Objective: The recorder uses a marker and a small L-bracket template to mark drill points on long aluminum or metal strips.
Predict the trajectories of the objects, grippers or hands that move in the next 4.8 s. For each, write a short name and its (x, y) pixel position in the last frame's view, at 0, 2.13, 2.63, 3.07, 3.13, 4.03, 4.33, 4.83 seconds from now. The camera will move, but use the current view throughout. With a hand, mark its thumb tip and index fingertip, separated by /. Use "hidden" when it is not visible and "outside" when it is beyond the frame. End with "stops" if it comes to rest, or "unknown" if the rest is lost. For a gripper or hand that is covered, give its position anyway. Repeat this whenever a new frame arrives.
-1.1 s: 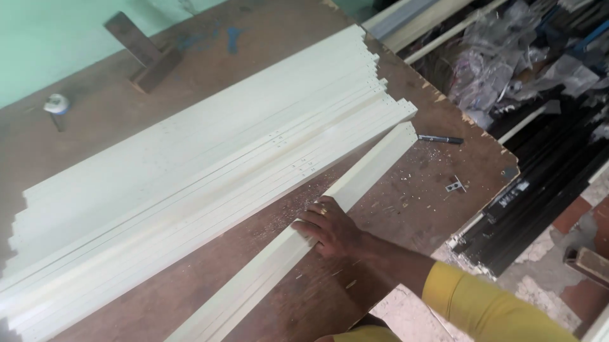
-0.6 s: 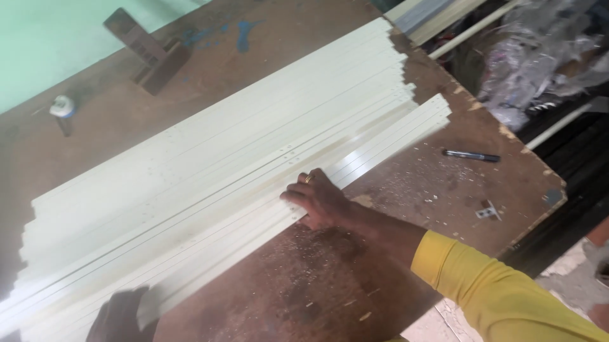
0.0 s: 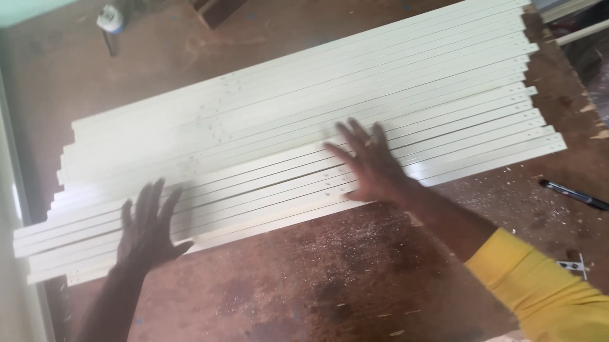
flat bundle of white strips: (276, 169) (291, 98) (291, 98) (291, 98) (291, 98) (266, 128) (300, 196) outside
right hand: (340, 197)/(324, 147) outside unknown

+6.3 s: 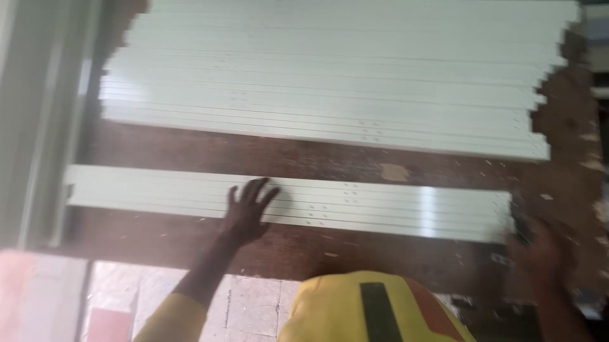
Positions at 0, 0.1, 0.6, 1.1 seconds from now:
right hand: (504, 235)/(518, 222) (480, 233)/(493, 215) (443, 243)/(439, 215) (434, 239)/(435, 210)

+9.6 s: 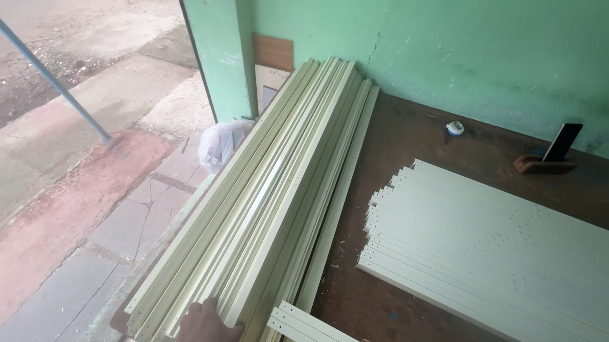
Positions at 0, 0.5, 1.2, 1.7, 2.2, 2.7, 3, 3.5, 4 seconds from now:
flat bundle of white strips: (309, 328) (309, 328) (309, 328) (309, 328) (309, 328) (309, 328) (309, 328) outside outside
bundle of cream channel strips: (290, 185) (291, 182) (286, 183) (273, 183) (267, 191) (260, 199) (256, 204) (250, 217) (247, 210)
left hand: (238, 328)/(209, 301) (232, 321)/(209, 303) (233, 318)/(210, 290) (214, 309)/(192, 282) unknown

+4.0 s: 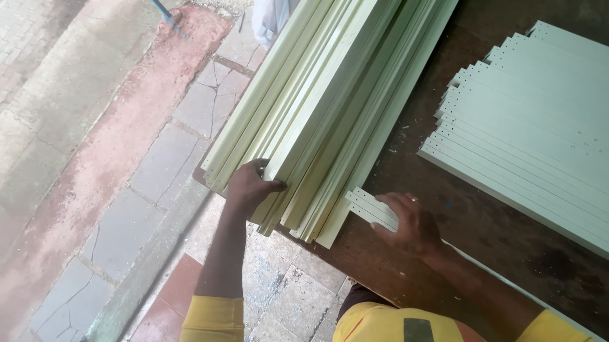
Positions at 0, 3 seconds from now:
flat bundle of white strips: (466, 258) (480, 281)
bundle of cream channel strips: (319, 95) (586, 300)
left hand: (285, 187)/(265, 161) (391, 210)/(417, 169)
right hand: (373, 223)/(377, 195) (545, 304)/(542, 295)

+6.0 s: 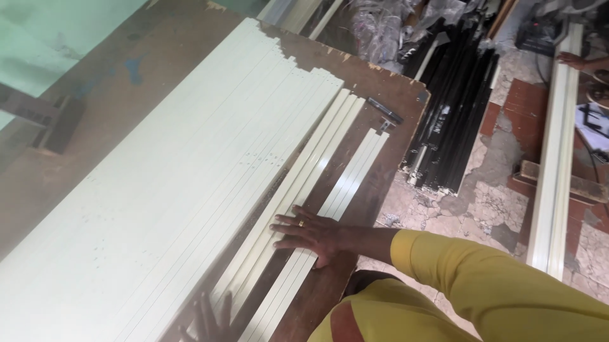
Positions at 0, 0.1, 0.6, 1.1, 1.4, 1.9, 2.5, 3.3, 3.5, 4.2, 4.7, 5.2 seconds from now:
black marker pen: (384, 110) (384, 110) (384, 110) (384, 110) (384, 110) (384, 110) (384, 110) (370, 73) (361, 76) (411, 94) (410, 107) (405, 101)
small metal L-bracket: (387, 123) (387, 123) (387, 123) (391, 104) (390, 88) (394, 69) (414, 94) (416, 95) (415, 96) (412, 100) stops
black marker cap: hidden hidden hidden hidden hidden hidden hidden (364, 65) (356, 68) (374, 83) stops
flat bundle of white strips: (309, 249) (309, 249) (297, 241) (311, 196) (340, 160) stops
bundle of cream channel strips: (281, 209) (282, 210) (281, 201) (297, 181) (311, 171) stops
single white metal strip: hidden hidden hidden (355, 122) (355, 122) (376, 133) (383, 116) (387, 124) (386, 128) (377, 137) (377, 137) (374, 142)
right hand: (318, 269)/(274, 244) (318, 268)/(274, 242) (316, 239)/(284, 217) (391, 127)/(386, 119) (389, 105)/(384, 101) (385, 87)/(381, 85) (401, 104)/(394, 100) (375, 74)/(377, 81) (367, 75)/(369, 83) (408, 102)/(403, 101) (410, 110)/(406, 104) (401, 106)/(397, 104)

